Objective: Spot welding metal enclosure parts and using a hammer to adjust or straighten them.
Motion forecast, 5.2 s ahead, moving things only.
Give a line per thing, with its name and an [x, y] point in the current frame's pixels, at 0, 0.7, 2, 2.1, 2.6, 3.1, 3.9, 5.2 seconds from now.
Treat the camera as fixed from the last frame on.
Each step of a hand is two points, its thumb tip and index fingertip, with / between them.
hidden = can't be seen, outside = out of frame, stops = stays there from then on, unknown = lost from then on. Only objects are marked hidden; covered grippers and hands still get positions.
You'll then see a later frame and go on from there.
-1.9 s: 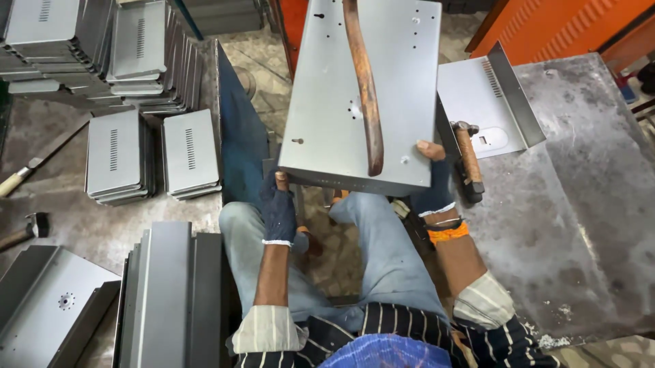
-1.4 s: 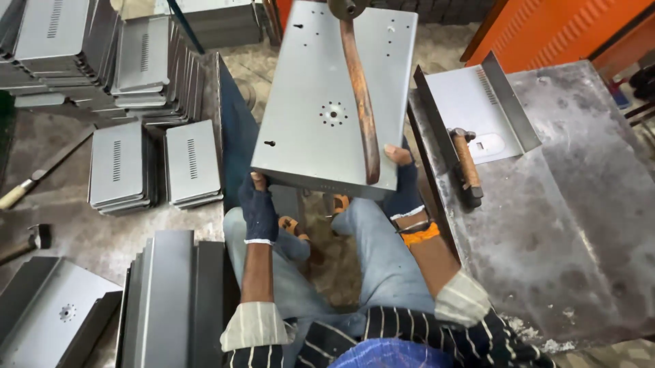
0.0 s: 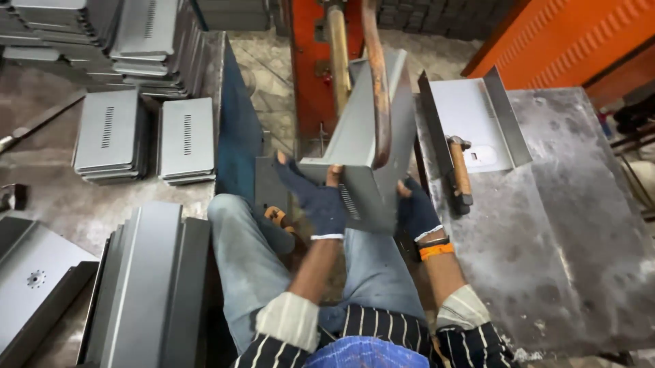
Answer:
gray sheet metal enclosure: [366, 153] [403, 137] [367, 187] [361, 189] [363, 182] [382, 153] [442, 149] [450, 155]
ball-peen hammer with wooden handle: [460, 170] [460, 170] [464, 240] [445, 227] [458, 208] [464, 166] [464, 188] [464, 188]
left hand: [337, 160]/[293, 148] [350, 158]/[323, 120] [349, 180]/[323, 189] [349, 181]/[322, 192] [345, 181]/[322, 182] [352, 181]/[300, 156] [360, 174]/[344, 126] [358, 184]/[344, 137]
right hand: [402, 178]/[395, 170] [385, 116]/[389, 116] [433, 227]/[439, 213] [420, 219]/[430, 202] [422, 208]/[437, 177] [455, 162]/[461, 150] [409, 118]/[428, 139] [406, 131]/[423, 147]

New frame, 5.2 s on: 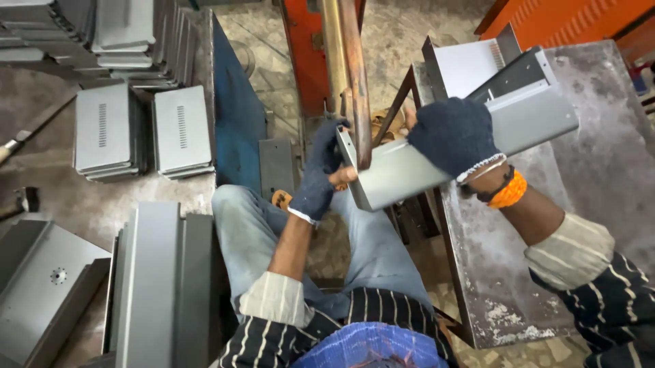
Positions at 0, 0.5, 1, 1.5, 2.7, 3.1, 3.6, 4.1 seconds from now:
gray sheet metal enclosure: [455, 138] [448, 110] [446, 108] [451, 145] [264, 118] stops
left hand: [356, 173]/[340, 122] [352, 140]/[337, 97] [300, 115]/[340, 104] [312, 157]/[330, 135] [332, 112]/[319, 114] stops
right hand: [407, 113]/[427, 129] [400, 84]/[420, 100] [400, 90]/[423, 101] [402, 125]/[428, 141] [365, 167]/[381, 114] [363, 167]/[375, 122] [370, 165]/[376, 122] [373, 161]/[378, 121]

